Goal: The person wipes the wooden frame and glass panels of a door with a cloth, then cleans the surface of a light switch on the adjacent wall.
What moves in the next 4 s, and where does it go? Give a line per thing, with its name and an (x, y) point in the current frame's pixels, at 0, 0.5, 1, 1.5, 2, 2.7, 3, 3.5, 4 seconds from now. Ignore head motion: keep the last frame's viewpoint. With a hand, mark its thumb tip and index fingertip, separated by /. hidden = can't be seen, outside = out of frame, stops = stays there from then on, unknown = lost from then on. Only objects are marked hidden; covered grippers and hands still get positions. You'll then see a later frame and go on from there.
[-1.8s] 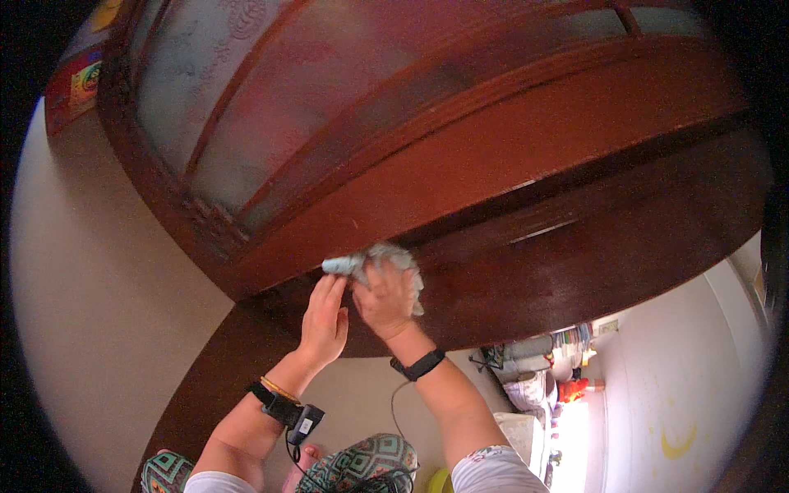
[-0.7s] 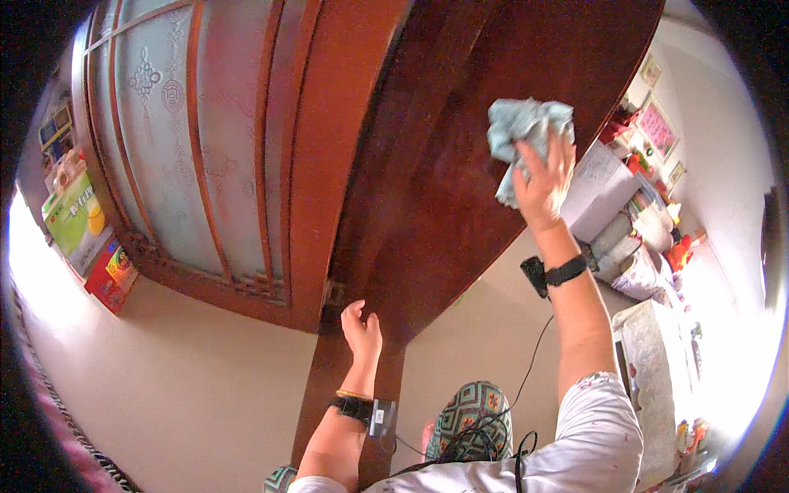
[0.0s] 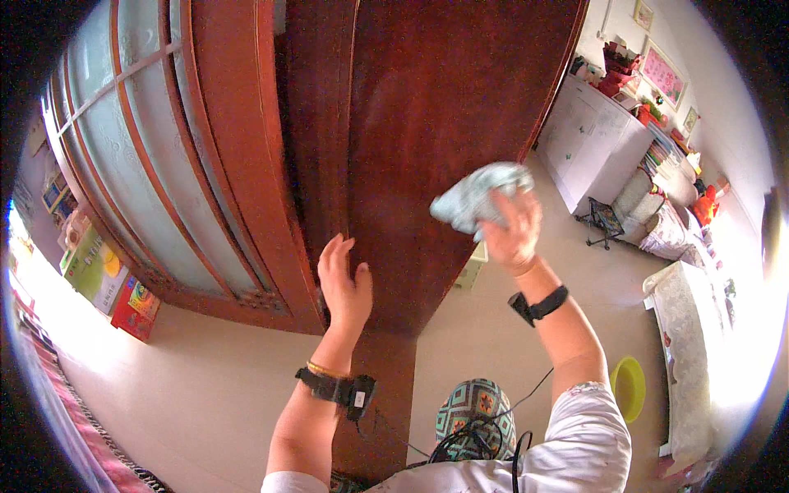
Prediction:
light blue-green cloth: (481, 197) (428, 259) (413, 193) (380, 309) (383, 330) (448, 260) (414, 326) (365, 242) (363, 312)
left hand: (357, 266)/(349, 240) (381, 225)/(397, 189) (319, 243)/(325, 220) (311, 289)/(313, 268) (298, 352)/(296, 326) (328, 325)/(326, 303) (314, 333)/(311, 312) (285, 333)/(276, 313) (287, 339)/(281, 320)
right hand: (477, 225)/(472, 217) (434, 283)/(421, 274) (409, 228)/(405, 223) (383, 323)/(365, 319) (385, 347)/(374, 341) (452, 288)/(442, 284) (425, 334)/(409, 330) (371, 276)/(363, 273) (361, 327)/(354, 321)

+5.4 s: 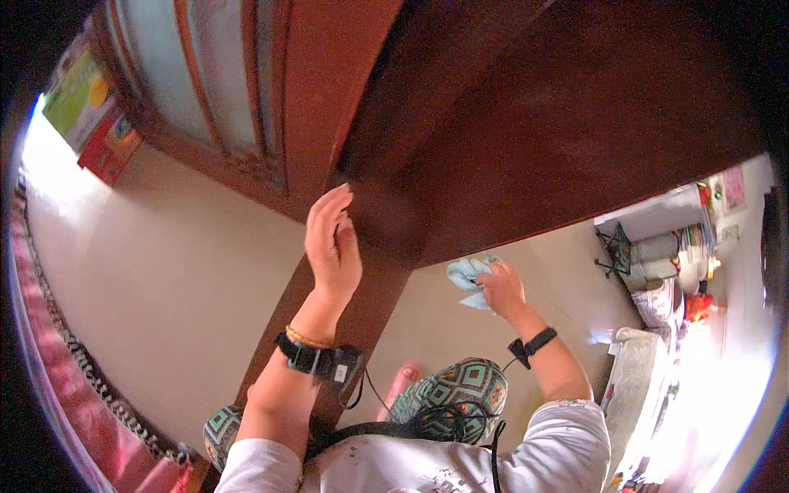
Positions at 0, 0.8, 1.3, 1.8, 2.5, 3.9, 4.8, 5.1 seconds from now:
light blue-green cloth: (472, 277) (478, 275) (672, 170) (591, 227) hidden hidden hidden hidden
left hand: (338, 221)/(348, 194) (366, 199)/(376, 171) (485, 159)/(511, 132) (527, 153)/(555, 113) (692, 88)/(701, 44) unknown
right hand: (488, 285)/(485, 285) (490, 276)/(492, 265) (666, 165)/(685, 166) (604, 216)/(607, 204) unknown

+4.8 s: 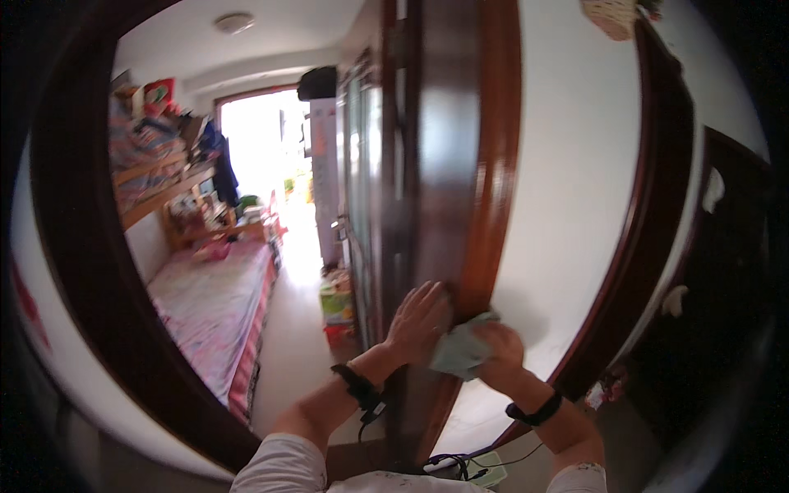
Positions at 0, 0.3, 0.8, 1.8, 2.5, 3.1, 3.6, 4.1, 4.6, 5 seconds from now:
light blue-green cloth: (466, 346) (477, 304) (453, 413) (297, 419) (287, 329) (276, 292) (278, 266) (274, 240) (269, 227) (273, 234)
left hand: (437, 323)/(440, 295) (412, 347)/(411, 319) (333, 395)/(325, 369) (268, 422)/(288, 411) (274, 331)/(281, 332) (272, 287)/(281, 287) (265, 260)/(277, 264) (266, 242)/(272, 245) (266, 228)/(270, 222) (264, 226)/(275, 228)
right hand: (470, 351)/(473, 330) (483, 314)/(484, 294) (451, 414)/(450, 404) (314, 405)/(307, 400) (303, 308)/(292, 300) (280, 309)/(279, 299) (290, 262)/(285, 259) (280, 239)/(279, 239) (278, 224)/(284, 221) (280, 241)/(280, 227)

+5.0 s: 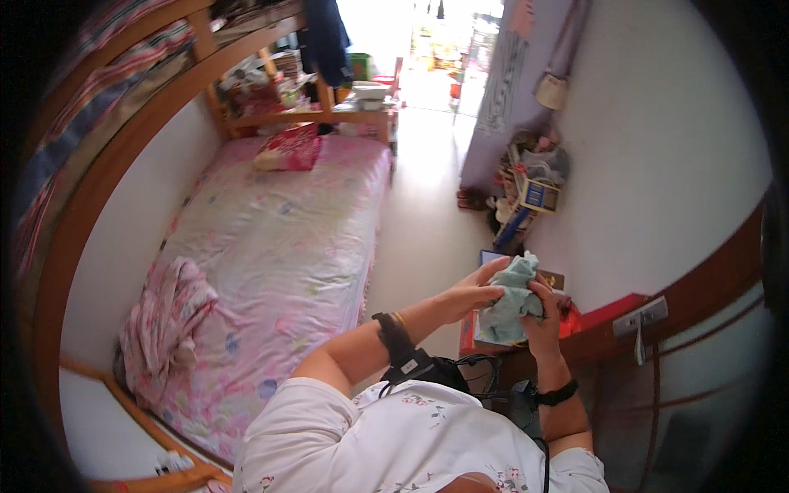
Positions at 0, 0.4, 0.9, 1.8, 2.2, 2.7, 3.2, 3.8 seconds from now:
light blue-green cloth: (509, 299) (518, 333) (532, 328) (550, 337) (549, 330) (627, 356) (658, 350) (654, 344)
left hand: (503, 290)/(509, 262) (509, 348)/(536, 309) (525, 334)/(542, 310) (550, 340)/(561, 324) (545, 339)/(553, 328) (489, 278)/(496, 280) (488, 204)/(491, 209) (500, 158)/(504, 163)
right hand: (518, 317)/(530, 281) (516, 348)/(543, 306) (532, 352)/(571, 325) (550, 353)/(584, 333) (532, 340)/(559, 324) (615, 365)/(640, 354) (649, 367)/(665, 350) (649, 339)/(666, 343)

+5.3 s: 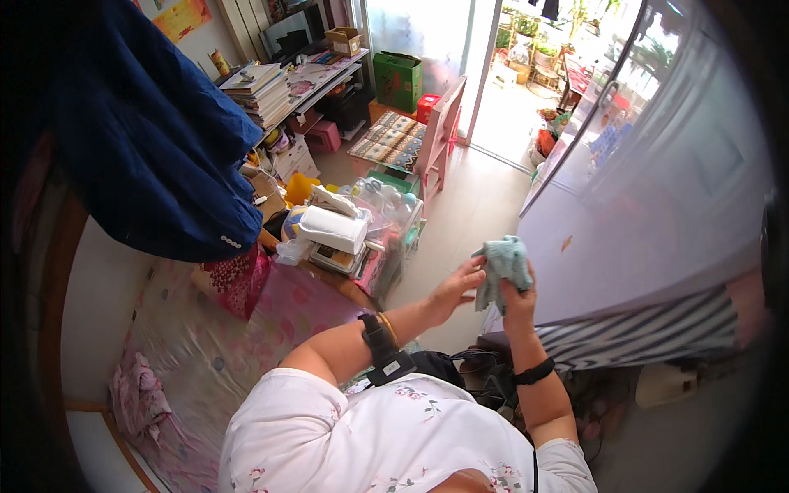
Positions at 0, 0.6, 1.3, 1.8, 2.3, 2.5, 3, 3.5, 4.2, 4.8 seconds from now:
light blue-green cloth: (503, 267) (508, 173) (463, 114) (477, 113) (478, 101) (476, 110) (469, 120) (474, 126) (461, 123) (463, 130)
left hand: (483, 270)/(482, 256) (493, 168)/(494, 153) (447, 129)/(446, 124) (460, 121)/(451, 116) (458, 141)/(437, 134) (469, 140)/(438, 126) (458, 138)/(439, 137) (475, 122)/(461, 116) (464, 119)/(448, 118) (467, 130)/(452, 126)
right hand: (501, 282)/(519, 254) (531, 174)/(523, 163) (482, 104)/(468, 93) (484, 97)/(473, 95) (486, 90)/(476, 82) (484, 101)/(468, 96) (476, 102)/(460, 105) (479, 114)/(462, 121) (470, 120)/(452, 115) (472, 131)/(457, 124)

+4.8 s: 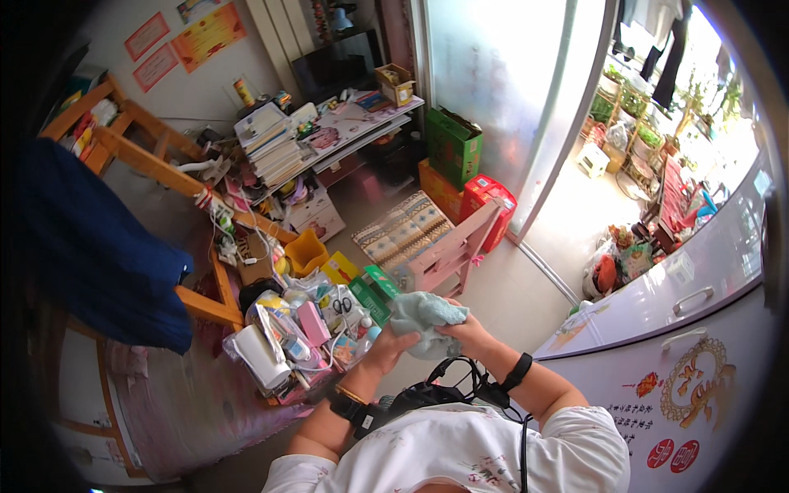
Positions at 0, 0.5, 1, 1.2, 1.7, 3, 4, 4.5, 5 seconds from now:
light blue-green cloth: (425, 322) (430, 317) (479, 309) (507, 295) (551, 253) (567, 160) (591, 152) (586, 151) (568, 152)
pink chair with patterned seat cushion: (428, 248) (428, 248) (428, 248) (428, 248) (428, 248) (442, 231) (445, 205) (491, 169) (491, 169)
left hand: (417, 336)/(417, 306) (426, 326)/(424, 293) (474, 314)/(467, 276) (497, 295)/(493, 271) (550, 253)/(553, 232) (478, 236)/(461, 222) (454, 221)/(442, 211) (556, 155)/(540, 148) (572, 147)/(557, 140)
right hand: (435, 328)/(431, 299) (471, 294)/(451, 289) (489, 310)/(483, 294) (519, 300)/(514, 283) (557, 259)/(553, 248) (575, 160)/(562, 154) (598, 151)/(589, 145) (597, 152)/(583, 145) (575, 158)/(563, 149)

